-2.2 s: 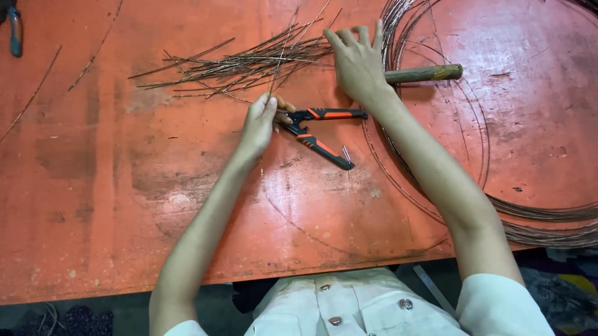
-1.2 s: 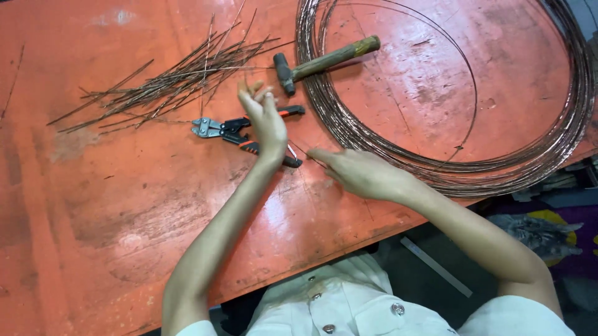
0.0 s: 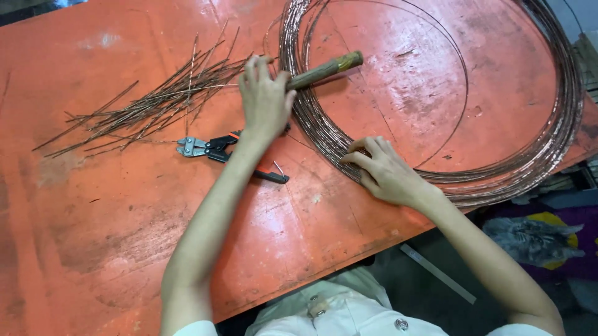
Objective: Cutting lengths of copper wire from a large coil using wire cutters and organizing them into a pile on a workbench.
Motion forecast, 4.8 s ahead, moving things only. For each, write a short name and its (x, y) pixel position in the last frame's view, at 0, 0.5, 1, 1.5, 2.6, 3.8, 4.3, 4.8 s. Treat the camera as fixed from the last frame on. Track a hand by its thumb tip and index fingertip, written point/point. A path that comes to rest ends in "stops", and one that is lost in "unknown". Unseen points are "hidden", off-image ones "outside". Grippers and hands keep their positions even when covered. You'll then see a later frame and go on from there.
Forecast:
hammer with wooden handle: (308, 77) (301, 75) (260, 89) (258, 88) (255, 91) (255, 91) (255, 91) (261, 88)
long strand of coiled copper wire: (241, 85) (236, 85) (293, 149) (293, 149) hidden hidden hidden (290, 120)
left hand: (296, 92)/(286, 79) (268, 97)/(274, 77) (229, 107)/(231, 92) (273, 138)/(269, 122) (344, 159)/(333, 147) (453, 156)/(437, 144) (400, 128)/(396, 117) (266, 102)/(243, 84)
right hand: (364, 167)/(343, 159) (347, 165)/(331, 148) (338, 160)/(319, 132) (339, 162)/(331, 145) (388, 155)/(380, 147) (534, 132)/(539, 111) (438, 127)/(435, 116) (290, 112)/(299, 112)

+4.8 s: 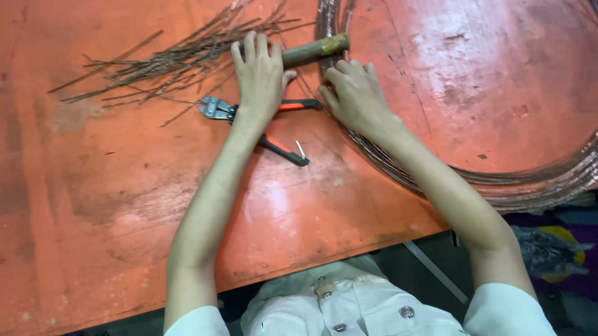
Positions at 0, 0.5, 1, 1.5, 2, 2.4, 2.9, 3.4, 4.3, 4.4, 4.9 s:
hammer with wooden handle: (294, 56) (258, 31) (253, 23) (250, 31) stops
long strand of coiled copper wire: (320, 95) (298, 71) (292, 70) (199, 42) (159, 152) (172, 108) (150, 125) (104, 136) (151, 90) (152, 89) (227, 78)
left hand: (296, 73)/(275, 50) (263, 48)/(236, 31) (246, 33)/(231, 15) (204, 41)/(215, 51) (157, 162)/(155, 159) (147, 82)/(142, 73) (177, 72)/(180, 66) (97, 145)/(107, 141) (154, 92)/(156, 91) (155, 94)/(156, 90) (240, 82)/(220, 73)
right hand: (322, 87)/(331, 88) (301, 74)/(312, 81) (297, 80)/(304, 88) (261, 148)/(268, 150) (246, 7)/(236, 21) (175, 99)/(169, 103) (161, 174)/(161, 170) (242, 58)/(228, 43) (251, 68)/(243, 65) (248, 68)/(241, 69) (249, 76)/(246, 73)

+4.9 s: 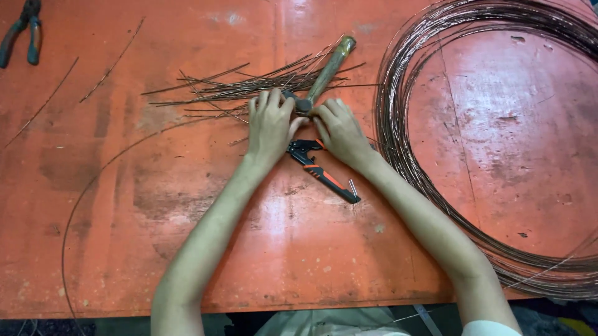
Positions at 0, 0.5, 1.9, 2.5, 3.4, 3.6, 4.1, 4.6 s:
hammer with wooden handle: (322, 79) (322, 79) (322, 79) (322, 79) (322, 79) (320, 78) (329, 85) (420, 94)
long strand of coiled copper wire: (294, 115) (297, 107) (208, 126) (204, 137) (251, 127) (255, 129) (289, 115) (326, 116)
left hand: (303, 120)/(290, 110) (300, 111)/(284, 105) (220, 129)/(205, 134) (210, 136)/(198, 143) (255, 130)/(248, 129) (263, 134)/(248, 127) (297, 116)/(281, 118) (333, 118)/(313, 119)
right hand: (315, 117)/(313, 115) (347, 130)/(357, 120) (339, 109)/(355, 113) (328, 113)/(348, 121) (292, 128)/(298, 123) (343, 95)/(310, 89) (313, 96)/(317, 94) (387, 103)/(393, 92)

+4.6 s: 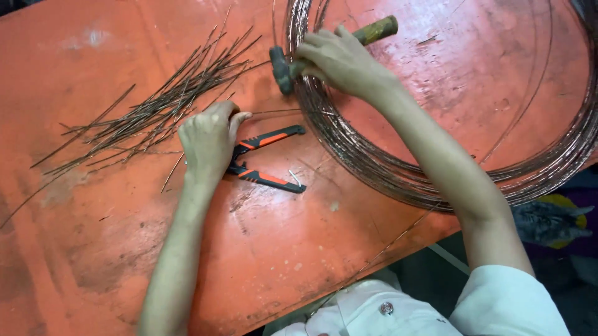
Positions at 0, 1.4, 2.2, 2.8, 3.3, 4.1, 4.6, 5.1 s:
hammer with wooden handle: (330, 50) (345, 69) (338, 73) stops
long strand of coiled copper wire: (241, 113) (214, 134) (217, 121) (181, 135) (136, 160) (120, 167) (118, 167) (112, 166)
left hand: (249, 112)/(229, 122) (223, 133)/(204, 139) (226, 120)/(214, 122) (185, 134)/(178, 136) (145, 155)/(128, 173) (132, 162)/(123, 172) (125, 159)/(117, 172) (125, 161)/(110, 167)
right hand: (300, 74)/(301, 59) (321, 78)/(317, 63) (318, 90)/(311, 78) (319, 89)/(311, 68) (205, 151)/(188, 127) (196, 121)/(189, 107) (191, 119)/(165, 105) (192, 126)/(218, 111)

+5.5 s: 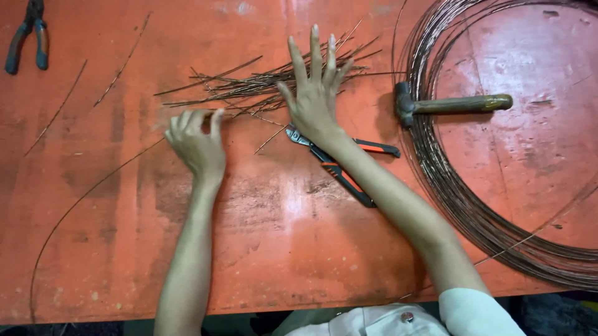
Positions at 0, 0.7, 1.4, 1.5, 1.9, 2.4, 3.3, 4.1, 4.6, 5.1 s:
orange and black wire cutters: (327, 152) (327, 152) (327, 152) (327, 152) (327, 152) (333, 151) (304, 135) (305, 127) (307, 121) (307, 121)
long strand of coiled copper wire: (217, 114) (228, 116) (234, 116) (232, 116) (233, 113) (237, 116) (250, 92) (256, 88) (260, 84) (261, 84)
left hand: (222, 109)/(210, 115) (236, 112)/(223, 120) (244, 113)/(226, 129) (242, 112)/(224, 128) (244, 117)/(225, 122) (249, 115)/(228, 126) (268, 86)/(244, 96) (271, 87)/(252, 105) (273, 79)/(257, 91) (274, 81)/(257, 91)
right hand: (276, 80)/(292, 41) (258, 103)/(300, 39) (258, 104)/(295, 43) (262, 101)/(295, 46) (324, 186)/(348, 124) (344, 188)/(342, 133) (308, 162)/(304, 159) (298, 157)/(303, 155) (299, 150)/(301, 153) (305, 144)/(303, 148)

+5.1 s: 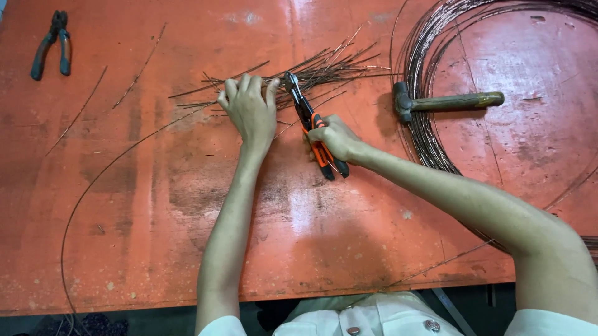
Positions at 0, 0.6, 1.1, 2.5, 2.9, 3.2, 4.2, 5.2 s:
orange and black wire cutters: (310, 119) (310, 119) (309, 118) (297, 122) (300, 122) (306, 118) (349, 144) (346, 147)
long strand of coiled copper wire: (267, 85) (266, 84) (268, 83) (248, 87) (250, 86) (233, 88) (285, 92) (239, 99)
left hand: (279, 82)/(264, 92) (279, 83)/(262, 91) (282, 78)/(264, 92) (262, 88)/(246, 97) (263, 86)/(248, 99) (250, 84)/(235, 99) (301, 91)/(286, 99) (245, 107)/(244, 95)
right hand: (309, 139)/(307, 144) (308, 139)/(308, 144) (295, 130)/(307, 142) (291, 137)/(297, 142) (291, 137)/(298, 141) (296, 131)/(301, 138) (339, 169)/(355, 134) (368, 84)/(364, 77)

